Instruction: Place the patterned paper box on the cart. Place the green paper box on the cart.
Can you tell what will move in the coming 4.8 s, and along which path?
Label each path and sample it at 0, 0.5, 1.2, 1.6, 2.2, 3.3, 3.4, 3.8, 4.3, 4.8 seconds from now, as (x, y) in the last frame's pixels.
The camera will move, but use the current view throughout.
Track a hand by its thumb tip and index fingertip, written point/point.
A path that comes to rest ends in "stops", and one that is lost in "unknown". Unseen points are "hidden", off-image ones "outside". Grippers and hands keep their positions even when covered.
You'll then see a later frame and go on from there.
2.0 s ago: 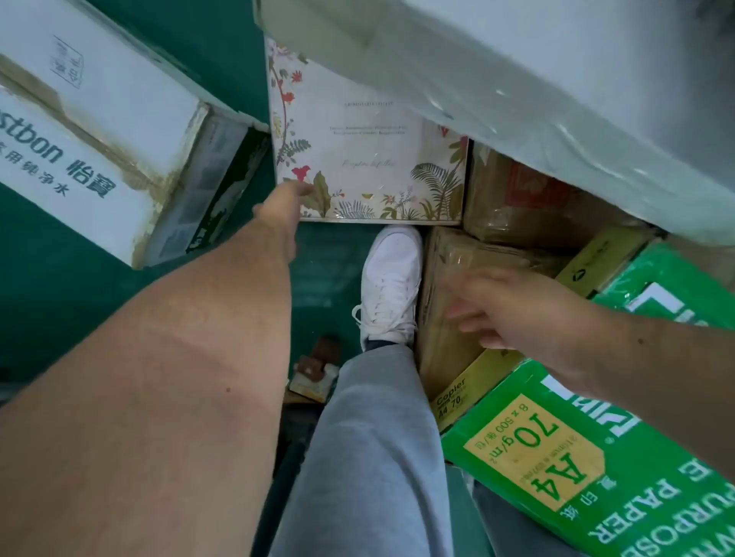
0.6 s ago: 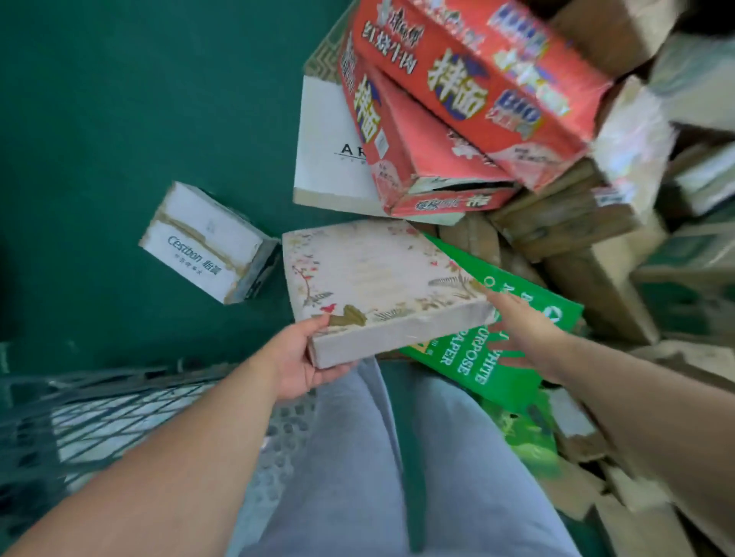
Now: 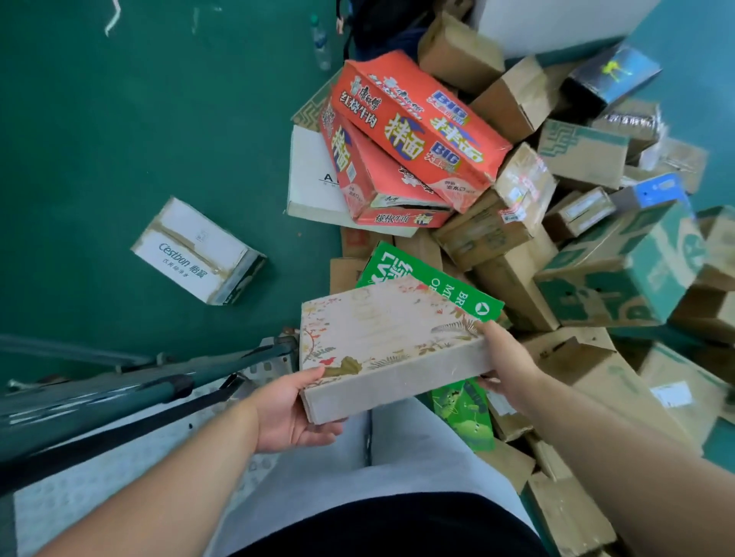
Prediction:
floral patterned paper box: (393, 345) (379, 443) outside outside outside outside outside outside outside hidden
left hand: (326, 373)/(346, 399) (292, 458)/(310, 463) outside outside outside outside outside outside outside (335, 528)/(343, 523)
right hand: (478, 319)/(475, 329) (462, 417)/(469, 432) (368, 531)/(386, 531) outside outside outside outside outside outside (491, 461)/(479, 458)

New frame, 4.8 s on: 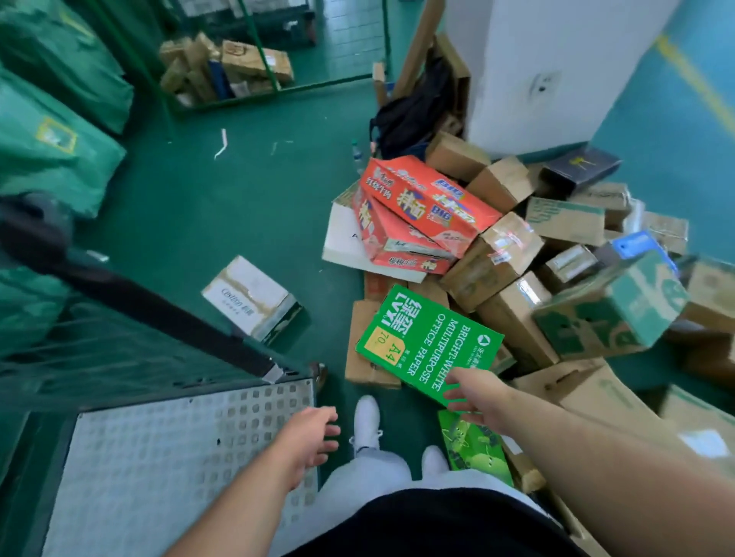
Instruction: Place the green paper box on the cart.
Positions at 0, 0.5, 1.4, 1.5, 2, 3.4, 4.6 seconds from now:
green A4 paper box: (428, 345) (428, 345) (428, 345) (430, 340) (430, 347) (357, 410) outside
left hand: (330, 413)/(337, 418) (337, 311)/(340, 318) (372, 337)/(369, 342) (379, 336)/(373, 341) (383, 338)/(383, 338) (366, 401)/(385, 410) outside
right hand: (450, 377)/(445, 385) (461, 339)/(452, 344) (457, 374)/(457, 383) (461, 374)/(468, 382) (462, 386)/(469, 395) (375, 405)/(388, 413) outside

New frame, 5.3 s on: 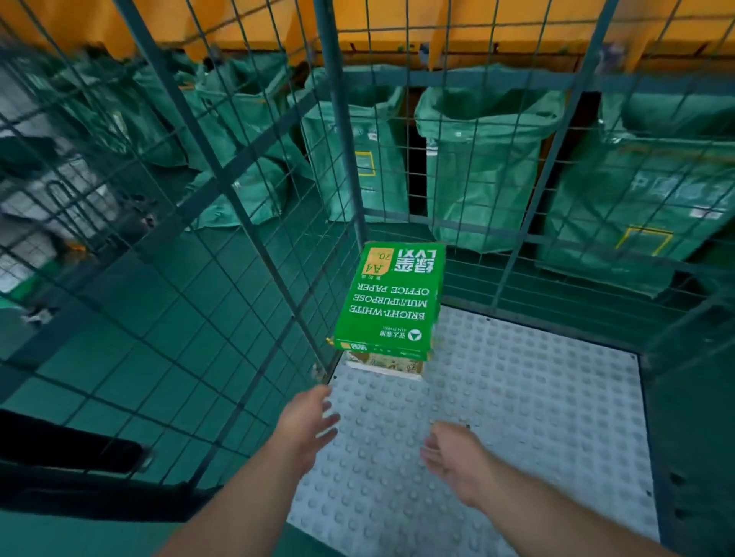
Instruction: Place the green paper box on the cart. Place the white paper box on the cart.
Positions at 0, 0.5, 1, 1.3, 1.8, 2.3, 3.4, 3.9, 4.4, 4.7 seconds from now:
left hand: (329, 390)/(332, 395) (336, 450)/(342, 456) outside outside outside unknown
right hand: (430, 438)/(425, 437) (407, 479)/(402, 484) outside outside outside unknown

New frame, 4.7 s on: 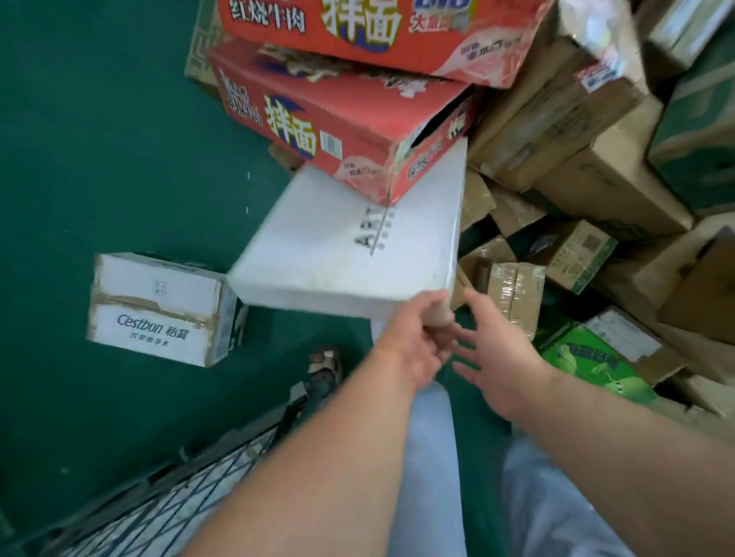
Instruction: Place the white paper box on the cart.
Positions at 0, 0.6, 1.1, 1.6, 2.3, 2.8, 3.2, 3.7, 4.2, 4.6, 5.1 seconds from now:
white ART ME paper box: (362, 235) (537, 430) (662, 546) outside outside outside outside outside outside outside outside
left hand: (452, 300)/(456, 310) (495, 508)/(493, 502) outside outside outside outside outside outside outside outside outside
right hand: (460, 294)/(453, 311) outside/(726, 529) outside outside outside outside outside outside outside outside outside

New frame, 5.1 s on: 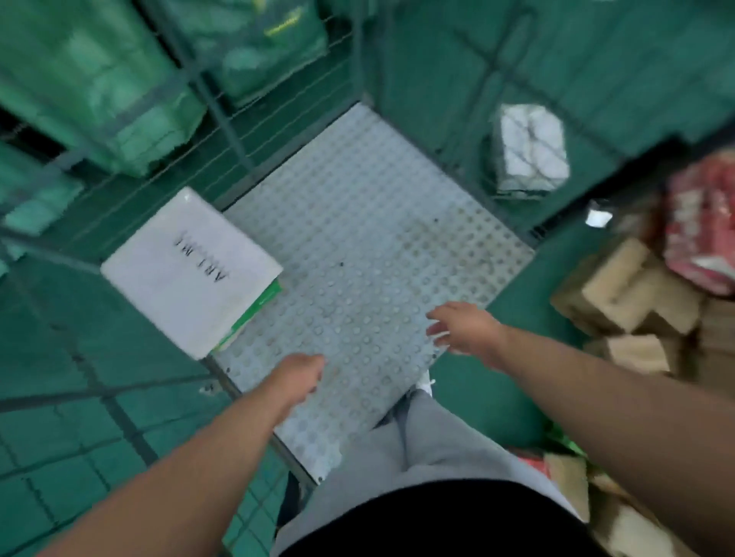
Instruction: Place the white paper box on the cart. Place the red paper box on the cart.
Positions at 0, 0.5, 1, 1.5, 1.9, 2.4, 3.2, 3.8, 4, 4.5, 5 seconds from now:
red noodle carton: (714, 207) (714, 207) (714, 207) (714, 207) (714, 207) (714, 207) (714, 207) outside outside outside outside
left hand: (323, 360)/(323, 373) (592, 377)/(591, 387) outside outside outside outside outside outside outside outside outside
right hand: (434, 316)/(429, 321) (685, 426)/(664, 423) outside outside outside outside outside outside outside outside outside

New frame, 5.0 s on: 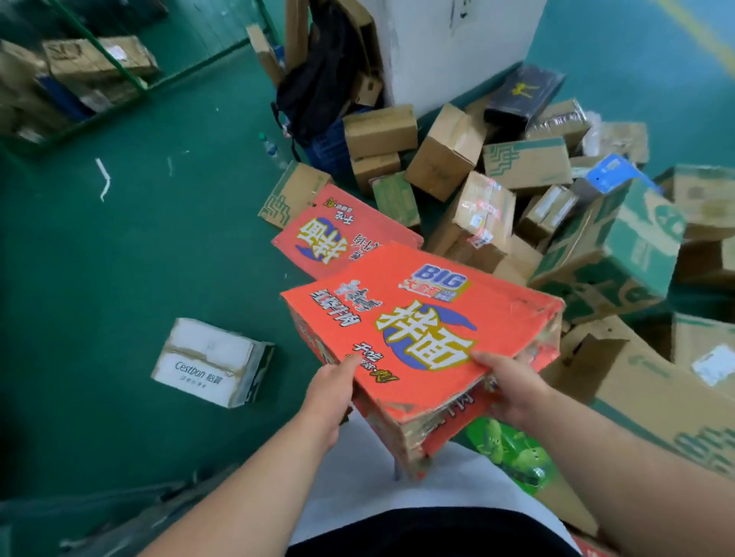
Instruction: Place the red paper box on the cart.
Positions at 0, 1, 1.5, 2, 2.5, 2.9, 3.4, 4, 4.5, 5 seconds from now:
red noodle carton: (423, 339) (390, 439) (451, 529) outside outside outside outside outside outside outside
left hand: (364, 357)/(366, 377) (295, 500)/(332, 497) outside outside outside outside unknown
right hand: (467, 357)/(481, 352) (507, 383)/(558, 391) (488, 412)/(508, 422) outside outside outside outside outside outside outside

